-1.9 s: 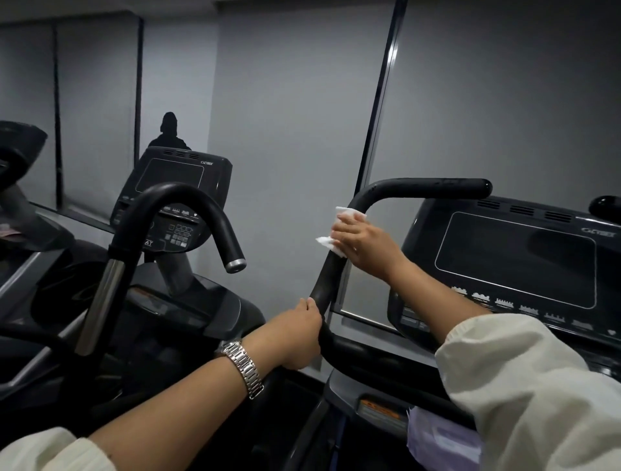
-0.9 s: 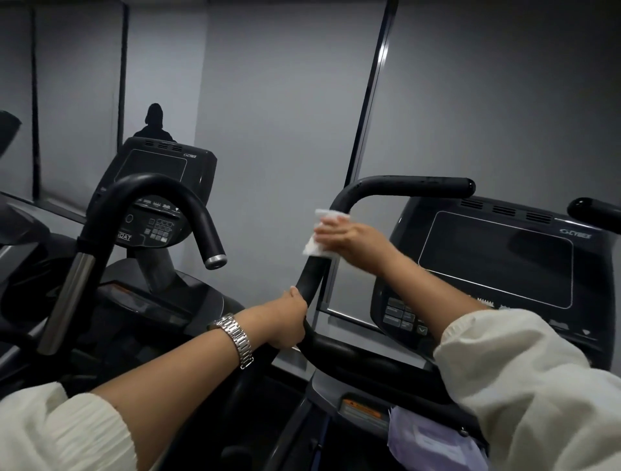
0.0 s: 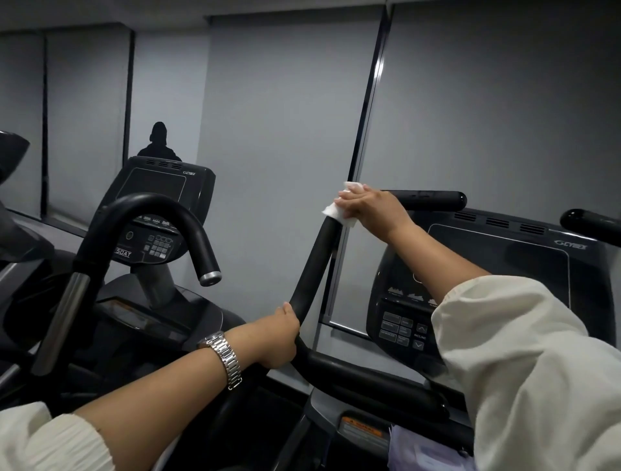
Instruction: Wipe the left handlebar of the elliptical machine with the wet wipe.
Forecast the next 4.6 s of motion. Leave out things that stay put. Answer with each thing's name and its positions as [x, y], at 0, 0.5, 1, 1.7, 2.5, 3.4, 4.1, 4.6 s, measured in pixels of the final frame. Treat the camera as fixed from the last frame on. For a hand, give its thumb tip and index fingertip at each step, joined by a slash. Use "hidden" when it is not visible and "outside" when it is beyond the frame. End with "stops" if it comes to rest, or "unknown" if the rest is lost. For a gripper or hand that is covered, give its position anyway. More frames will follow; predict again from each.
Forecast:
white wet wipe: [343, 205] [339, 209] [378, 197] [428, 194] [378, 195] [433, 197] [436, 199] [358, 199]
left hand: [287, 338]/[280, 296] [287, 337]/[279, 298] [289, 336]/[283, 296] [340, 243]/[326, 204] stops
right hand: [357, 208]/[337, 199] [357, 213]/[339, 209] [391, 207]/[378, 189] [426, 203]/[431, 185] [386, 222]/[376, 194] [444, 213]/[432, 189] [451, 217]/[440, 192] [374, 206]/[358, 187]

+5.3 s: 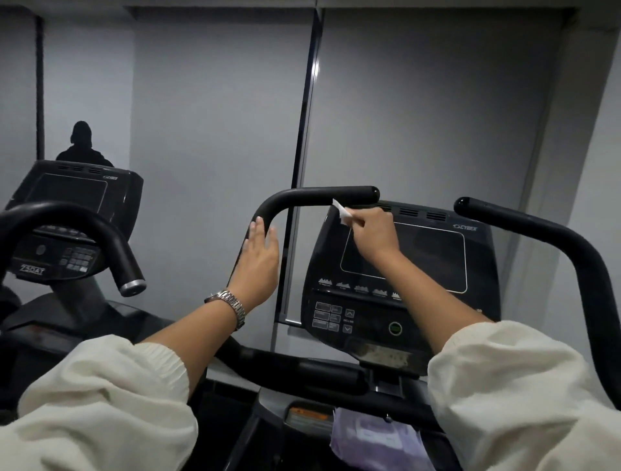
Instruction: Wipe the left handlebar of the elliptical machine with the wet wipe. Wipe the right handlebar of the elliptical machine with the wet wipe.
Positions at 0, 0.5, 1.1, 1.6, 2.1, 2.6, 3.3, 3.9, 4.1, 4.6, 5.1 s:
white wet wipe: [343, 212] [292, 381] outside hidden hidden hidden hidden hidden hidden hidden hidden
left hand: [263, 260]/[269, 221] [278, 408]/[288, 383] outside unknown
right hand: [353, 217]/[344, 211] [307, 379]/[289, 374] outside unknown

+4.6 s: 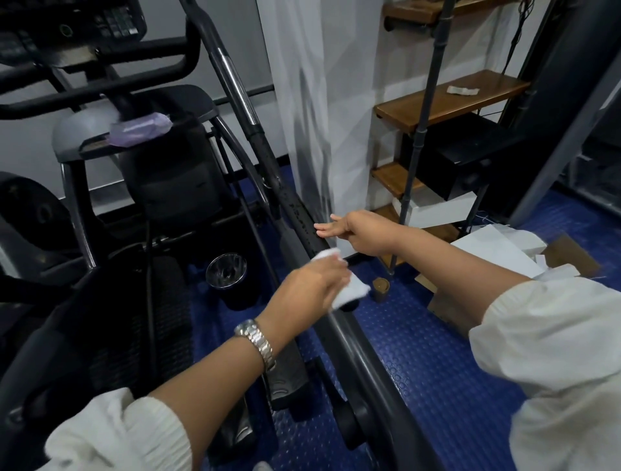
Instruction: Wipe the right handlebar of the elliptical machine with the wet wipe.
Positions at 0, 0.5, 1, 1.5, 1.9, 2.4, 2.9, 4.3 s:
white wet wipe: [343, 280] [331, 263] [333, 279] [305, 229] [310, 230] [309, 234] [304, 220] [288, 196]
left hand: [345, 282]/[348, 278] [339, 261]/[335, 252] [338, 273]/[320, 251] [313, 229]/[301, 215] [315, 238]/[315, 219] [313, 241]/[322, 230] [309, 226]/[316, 216] [293, 200]/[293, 186]
right hand: [346, 236]/[318, 234] [353, 237]/[317, 233] [343, 243]/[320, 235] [317, 284]/[348, 285] [313, 274]/[335, 261] [312, 273]/[331, 241] [312, 270]/[328, 238] [307, 259]/[325, 243]

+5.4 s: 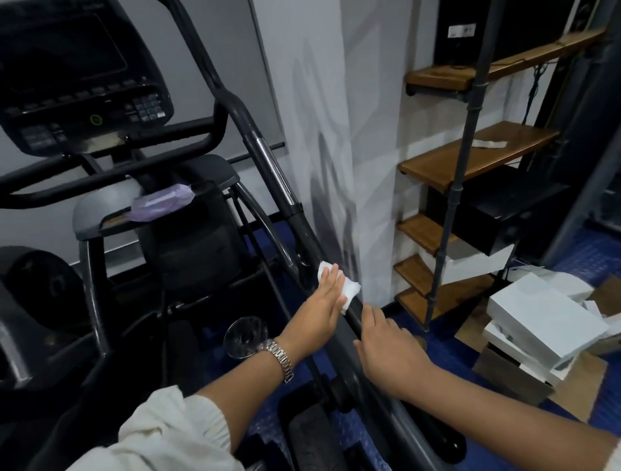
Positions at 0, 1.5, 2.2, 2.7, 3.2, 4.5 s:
white wet wipe: [338, 286] [303, 232] [316, 269] [308, 246] [293, 195] [289, 198]
left hand: [344, 294]/[342, 267] [322, 242]/[300, 217] [320, 276]/[315, 281] [314, 266]/[312, 243] [307, 208]/[302, 194] [291, 212]/[298, 197]
right hand: [353, 334]/[364, 296] [353, 332]/[363, 291] [358, 332]/[362, 285] [351, 329]/[360, 286] [330, 300]/[342, 263] [312, 267]/[326, 239]

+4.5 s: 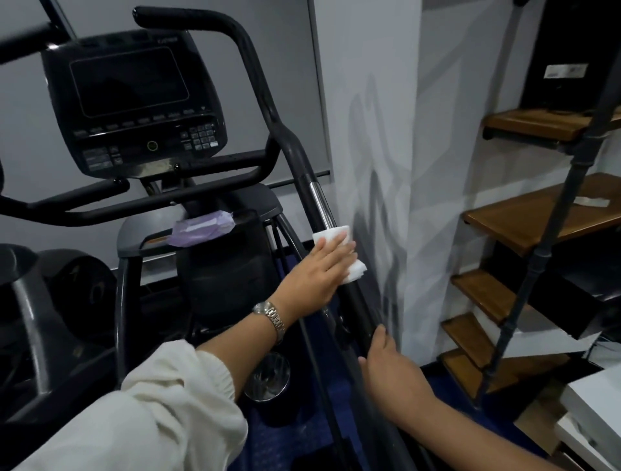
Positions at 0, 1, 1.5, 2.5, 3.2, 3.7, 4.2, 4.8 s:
white wet wipe: [340, 254] [327, 230] [316, 198] [303, 163] [303, 157] [299, 149] [288, 129] [280, 123]
left hand: [340, 272]/[350, 254] [337, 250]/[334, 221] [318, 216]/[322, 193] [313, 180]/[314, 160] [309, 174]/[317, 158] [307, 163]/[315, 150] [291, 132]/[300, 130] [283, 128]/[294, 119]
right hand: [359, 346]/[379, 310] [357, 387]/[383, 338] [321, 271]/[346, 247] [322, 277]/[343, 252] [300, 198]/[314, 190] [297, 197]/[312, 193] [287, 177]/[301, 177] [281, 150]/[298, 163]

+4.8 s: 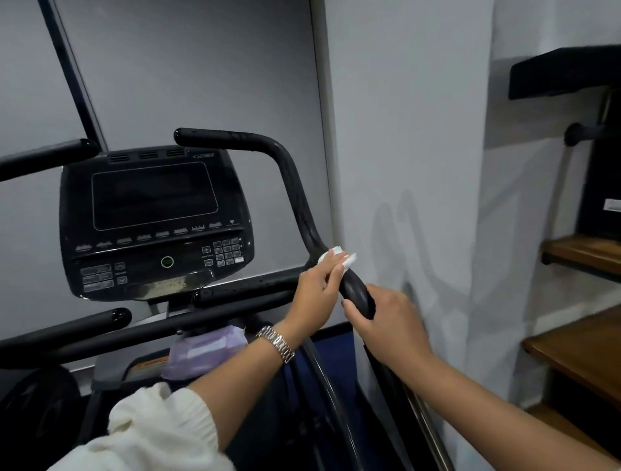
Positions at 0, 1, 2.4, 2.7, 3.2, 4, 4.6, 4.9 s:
white wet wipe: [337, 258] [326, 244] [210, 292] [235, 289] [249, 286] [241, 289] [275, 282] [293, 273]
left hand: [342, 265]/[354, 253] [324, 244]/[327, 262] [211, 305]/[223, 289] [229, 298]/[238, 291] [246, 295]/[252, 285] [241, 298]/[244, 286] [258, 308]/[272, 282] [302, 278]/[297, 270]
right hand: [346, 298]/[367, 315] [345, 299]/[372, 316] [321, 276]/[336, 276] [321, 276]/[340, 276] [323, 274]/[339, 271] stops

